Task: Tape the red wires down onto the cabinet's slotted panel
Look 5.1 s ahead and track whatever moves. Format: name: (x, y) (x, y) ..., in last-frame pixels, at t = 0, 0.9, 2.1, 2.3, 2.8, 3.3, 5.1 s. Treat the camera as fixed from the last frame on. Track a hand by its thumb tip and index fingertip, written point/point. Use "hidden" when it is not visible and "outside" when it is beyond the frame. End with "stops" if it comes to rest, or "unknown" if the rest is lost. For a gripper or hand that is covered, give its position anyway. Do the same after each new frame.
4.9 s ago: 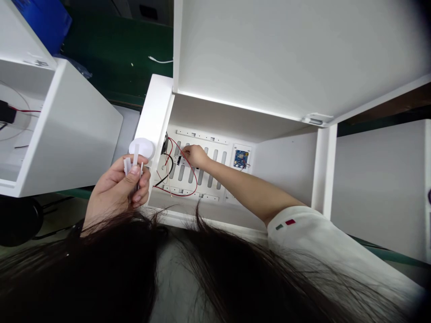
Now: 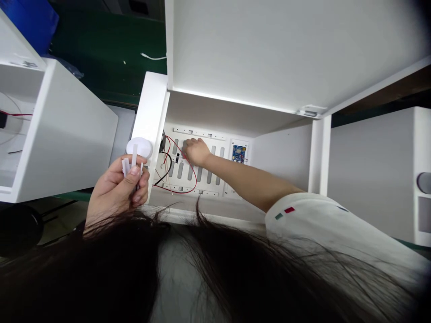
right hand: (183, 155)/(186, 153) (179, 160)/(190, 148) (185, 158)/(196, 152) (179, 155)/(190, 154) (174, 154)/(178, 148) (170, 154)/(177, 148) (178, 158)/(190, 149)

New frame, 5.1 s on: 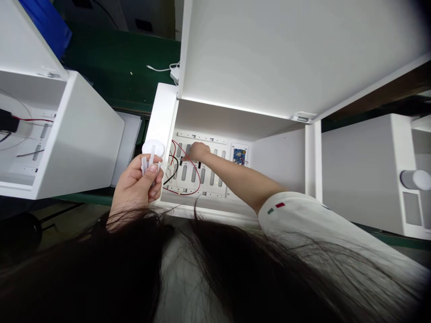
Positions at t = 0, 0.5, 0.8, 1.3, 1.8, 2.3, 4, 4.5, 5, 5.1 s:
right hand: (182, 161)/(193, 152) (182, 160)/(188, 152) (180, 161)/(189, 150) (187, 161)/(195, 154) (182, 145)/(188, 145) (173, 165)/(170, 167) (180, 163)/(183, 164) (178, 164)/(181, 165) (181, 165)/(185, 164) (182, 165)/(187, 165)

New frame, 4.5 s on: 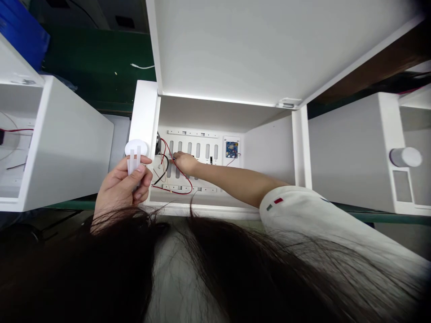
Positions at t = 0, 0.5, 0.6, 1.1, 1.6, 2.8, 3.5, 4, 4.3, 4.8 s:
right hand: (171, 162)/(174, 163) (173, 163)/(178, 162) (175, 163)/(180, 162) (194, 165)/(187, 163) (175, 161)/(174, 160) (175, 162)/(174, 159) (180, 163)/(184, 160) (179, 162)/(187, 162) (174, 161)/(174, 160) unknown

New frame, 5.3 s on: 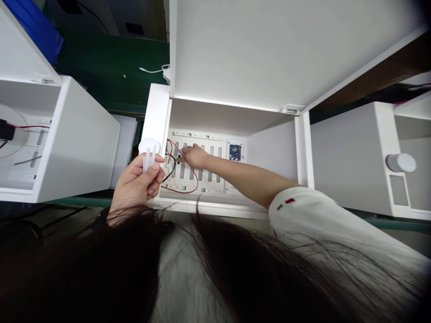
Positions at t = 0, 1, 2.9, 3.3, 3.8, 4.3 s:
left hand: (162, 165)/(163, 161) (161, 164)/(166, 160) (162, 156)/(160, 156) stops
right hand: (182, 161)/(181, 159) (202, 155)/(197, 154) (204, 161)/(199, 160) (207, 162)/(197, 162) (205, 161)/(197, 163) (199, 161)/(192, 161)

